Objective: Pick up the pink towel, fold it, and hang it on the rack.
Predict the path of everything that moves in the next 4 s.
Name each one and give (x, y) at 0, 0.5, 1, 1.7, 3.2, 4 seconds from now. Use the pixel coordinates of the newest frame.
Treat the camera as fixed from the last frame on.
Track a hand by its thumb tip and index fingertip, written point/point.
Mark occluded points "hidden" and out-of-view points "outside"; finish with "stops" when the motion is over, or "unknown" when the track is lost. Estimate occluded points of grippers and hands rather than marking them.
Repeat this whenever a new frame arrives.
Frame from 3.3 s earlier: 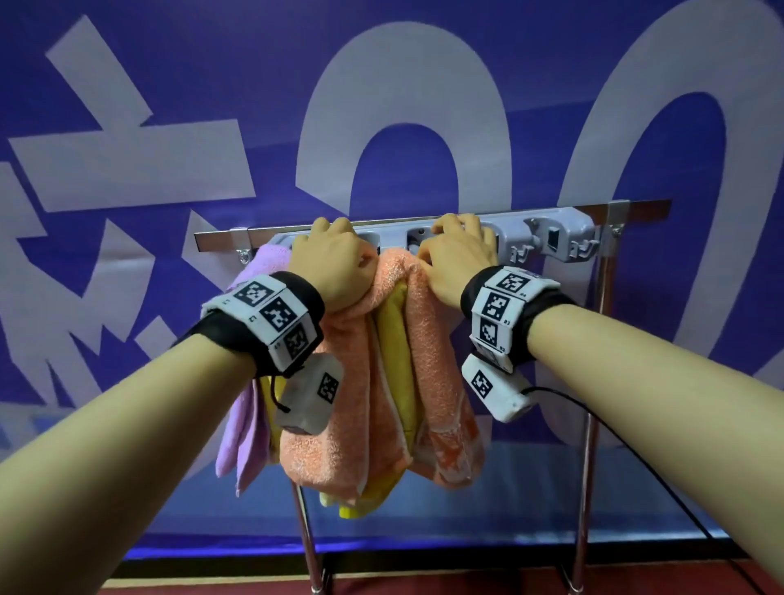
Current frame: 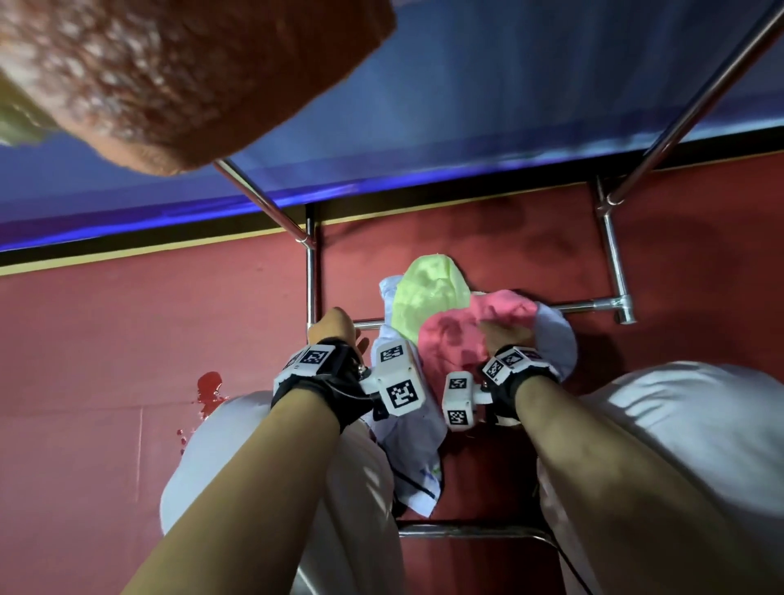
pink towel: (459, 337) (479, 393) (497, 528) outside hidden (730, 530)
right hand: (479, 327)/(484, 331) (509, 325)/(507, 333) (559, 338)/(549, 400) (549, 416)/(514, 374) unknown

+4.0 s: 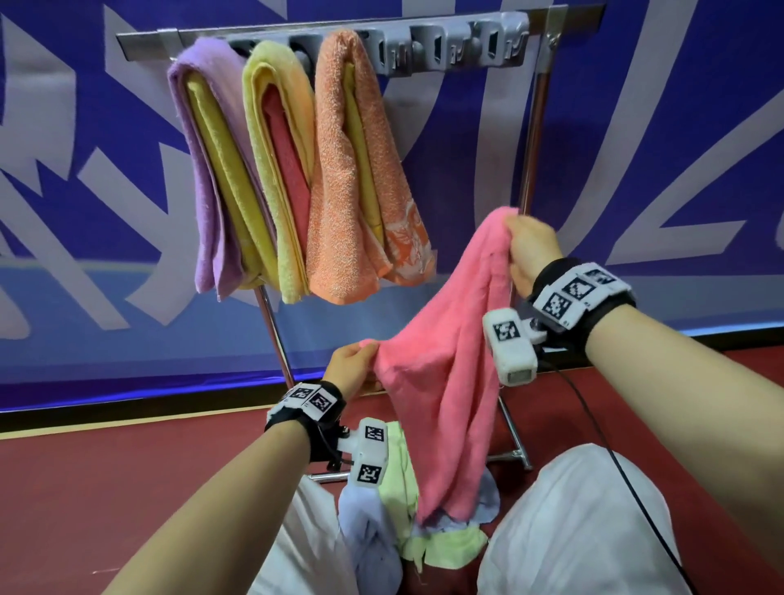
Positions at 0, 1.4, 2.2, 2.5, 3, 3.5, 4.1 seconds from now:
pink towel: (450, 374) (430, 422) (446, 369) (429, 329) (423, 341) (425, 404) (424, 417)
left hand: (377, 344)/(385, 355) (420, 323)/(415, 331) (383, 343)/(393, 345) (374, 246)/(382, 263) (367, 246)/(370, 269) (414, 308)/(417, 320) (415, 313)/(415, 314)
right hand: (504, 217)/(490, 227) (427, 335)/(418, 326) (463, 270)/(451, 265) (495, 228)/(483, 225) (482, 246)/(482, 262) (413, 315)/(417, 313) (434, 306)/(420, 292)

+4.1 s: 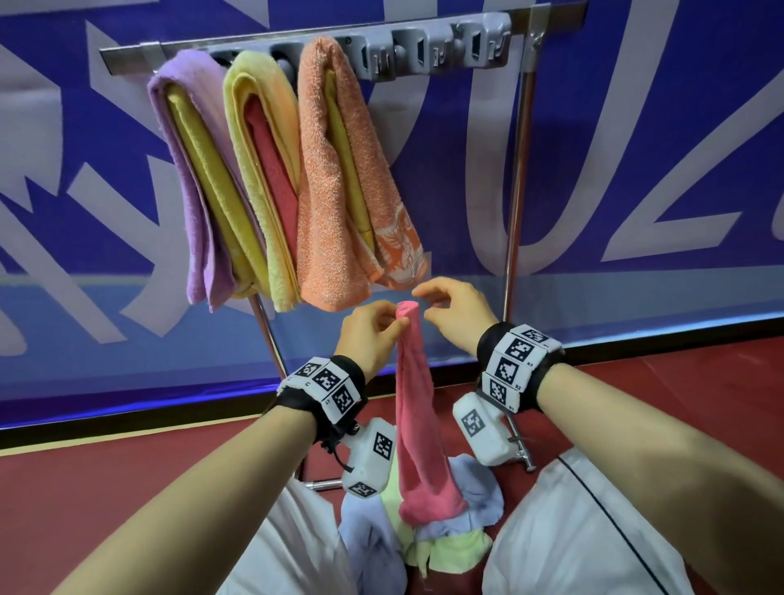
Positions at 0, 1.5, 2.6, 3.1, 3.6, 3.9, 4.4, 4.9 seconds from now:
pink towel: (419, 423) (442, 352) (439, 328) (434, 321) (442, 292) (421, 361) (403, 379) (413, 260)
left hand: (406, 318)/(407, 319) (412, 330)/(423, 295) (423, 361)/(424, 348) (415, 373)/(416, 369) (404, 375)/(400, 382) (387, 335)/(389, 341) (420, 307)/(406, 321) (403, 197)/(397, 222)
right hand: (425, 310)/(411, 297) (414, 205)/(404, 221) (427, 171)/(417, 191) (438, 165)/(425, 184) (476, 125)/(465, 140) (477, 272)/(467, 280) (394, 290)/(391, 322) (417, 176)/(404, 200)

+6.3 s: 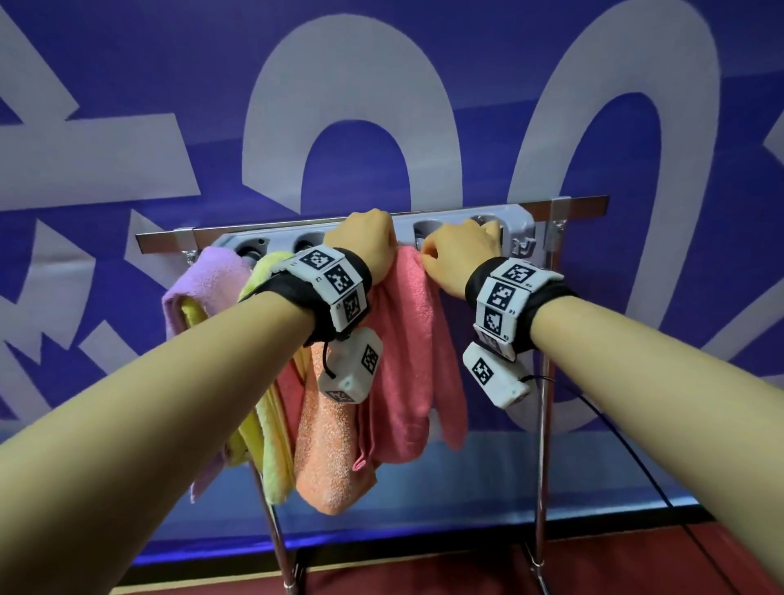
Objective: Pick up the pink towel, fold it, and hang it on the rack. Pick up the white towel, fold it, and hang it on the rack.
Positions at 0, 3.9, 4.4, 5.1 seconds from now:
pink towel: (410, 362) (408, 452) stops
left hand: (384, 241)/(388, 244) outside outside outside
right hand: (426, 246)/(437, 271) outside (422, 550)/(416, 542) (422, 568)/(426, 568)

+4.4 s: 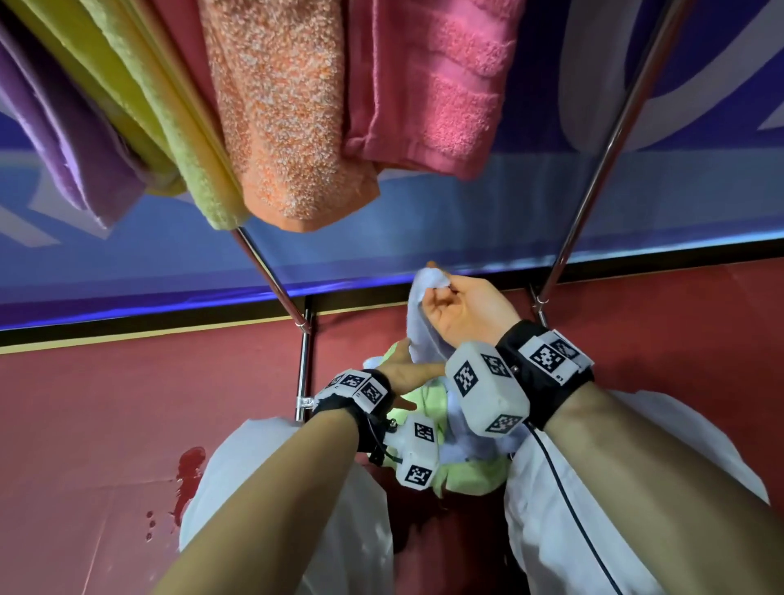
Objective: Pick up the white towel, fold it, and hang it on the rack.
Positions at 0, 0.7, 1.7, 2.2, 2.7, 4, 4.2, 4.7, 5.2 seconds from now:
white striped towel: (425, 329) (423, 337) (426, 367) (414, 319) (449, 342) (439, 345) (436, 347) (430, 356) (441, 363)
left hand: (457, 371)/(418, 337) (401, 326)/(401, 325) (415, 329)/(425, 326) (382, 292)/(392, 301) (387, 319)/(382, 307) (396, 301)/(402, 304) (411, 303)/(416, 308) (415, 305)/(430, 308) (429, 334)/(441, 316)
right hand: (436, 279)/(429, 270) (436, 297)/(441, 295) (416, 309)/(400, 311) (442, 324)/(428, 343) (446, 324)/(441, 318) (481, 300)/(477, 284) (461, 300)/(443, 299) (422, 317)/(435, 329) (433, 322)/(461, 333)

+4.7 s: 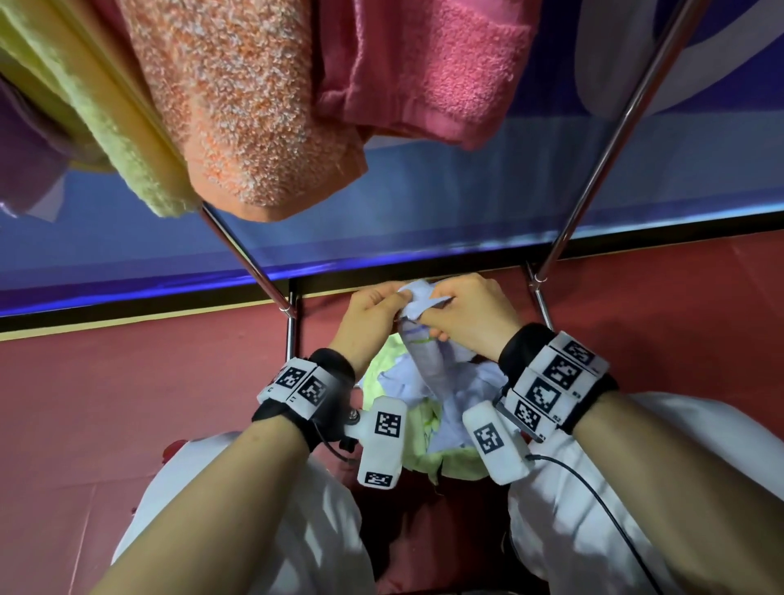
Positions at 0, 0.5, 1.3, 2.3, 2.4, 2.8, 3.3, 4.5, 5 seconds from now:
white striped towel: (426, 353) (439, 361) (434, 360) (419, 345) (420, 347) (419, 357) (421, 358) (439, 301) (485, 341)
left hand: (408, 296)/(426, 299) (424, 328)/(438, 308) (413, 320)/(432, 306) (353, 296)/(360, 297) (370, 301)/(369, 308) (404, 307)/(399, 302) (409, 317)/(401, 310) (410, 289)/(420, 256) (445, 298)/(445, 197)
right hand: (417, 310)/(432, 323) (429, 315)/(461, 328) (423, 309)/(442, 318) (454, 283)/(452, 277) (451, 282)/(449, 286) (413, 319)/(409, 319) (425, 315)/(419, 277) (423, 198)/(423, 193) unknown

